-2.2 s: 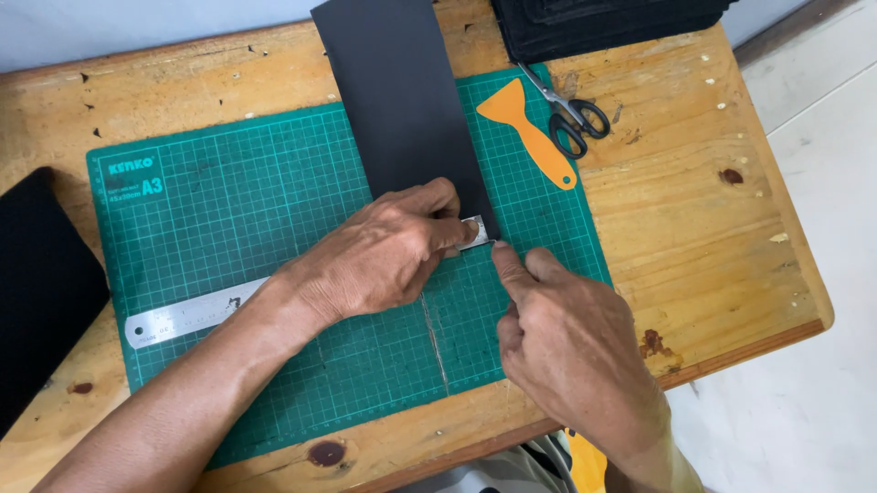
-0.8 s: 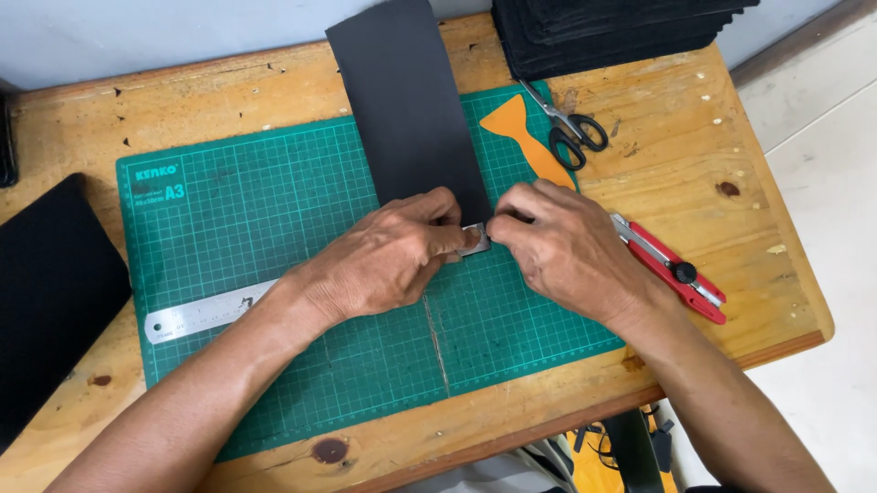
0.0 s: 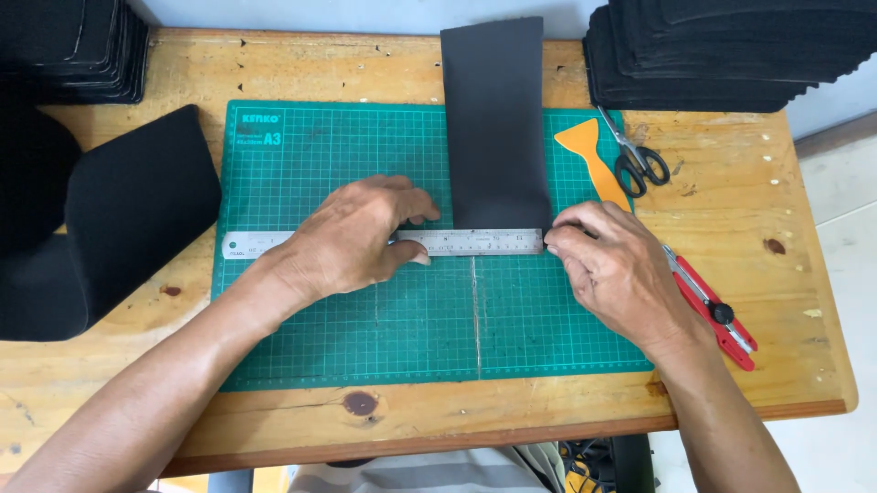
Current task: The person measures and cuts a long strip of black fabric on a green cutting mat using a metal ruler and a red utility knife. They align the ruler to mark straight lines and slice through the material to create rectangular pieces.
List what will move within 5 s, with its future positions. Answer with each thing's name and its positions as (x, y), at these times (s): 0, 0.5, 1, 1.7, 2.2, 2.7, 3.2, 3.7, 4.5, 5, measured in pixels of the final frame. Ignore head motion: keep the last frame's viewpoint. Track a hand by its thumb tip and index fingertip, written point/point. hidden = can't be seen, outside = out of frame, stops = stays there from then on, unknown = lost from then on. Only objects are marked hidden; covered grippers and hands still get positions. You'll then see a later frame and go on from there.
black rectangular fabric strip: (496, 134) (497, 142) (494, 312) (503, 298) stops
metal ruler: (386, 244) (379, 246) (368, 196) (359, 190) (365, 190) (373, 185) stops
left hand: (416, 248)/(429, 227) (413, 245)/(423, 244) (417, 191)/(433, 181) (398, 179)/(419, 166) (406, 183)/(431, 172) (414, 181)/(441, 171) stops
right hand: (558, 240)/(551, 256) (566, 243)/(555, 262) (587, 422)/(574, 423) (514, 225)/(534, 177) (530, 213)/(534, 181) (533, 211)/(541, 169) (528, 212)/(541, 168) (527, 213)/(520, 173) stops

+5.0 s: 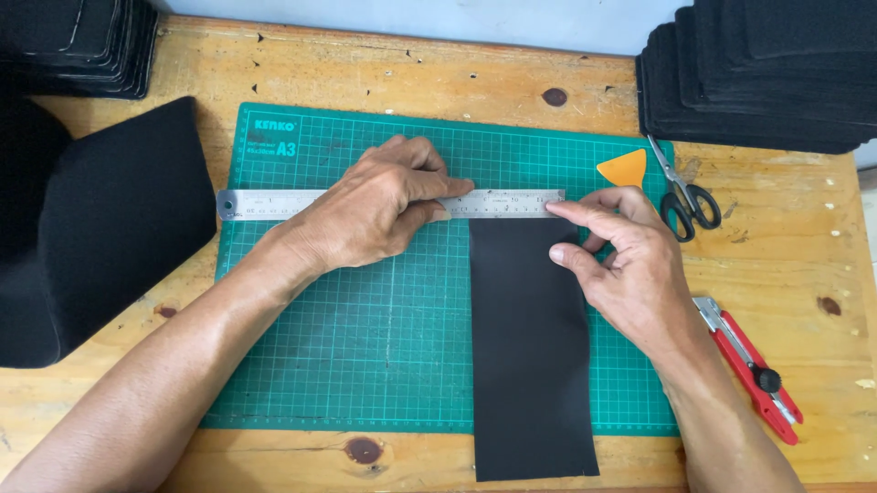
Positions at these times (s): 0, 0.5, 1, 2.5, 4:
red utility knife: (750, 367) (750, 367) (750, 367) (750, 367) (724, 181)
left hand: (440, 206)/(470, 194) (441, 208)/(470, 197) (439, 210)/(467, 196) (493, 213)/(521, 223) (532, 250)/(546, 220)
right hand: (561, 247)/(554, 203) (562, 246)/(548, 203) (559, 247)/(543, 209) (626, 216)/(618, 178) (732, 231)/(727, 181)

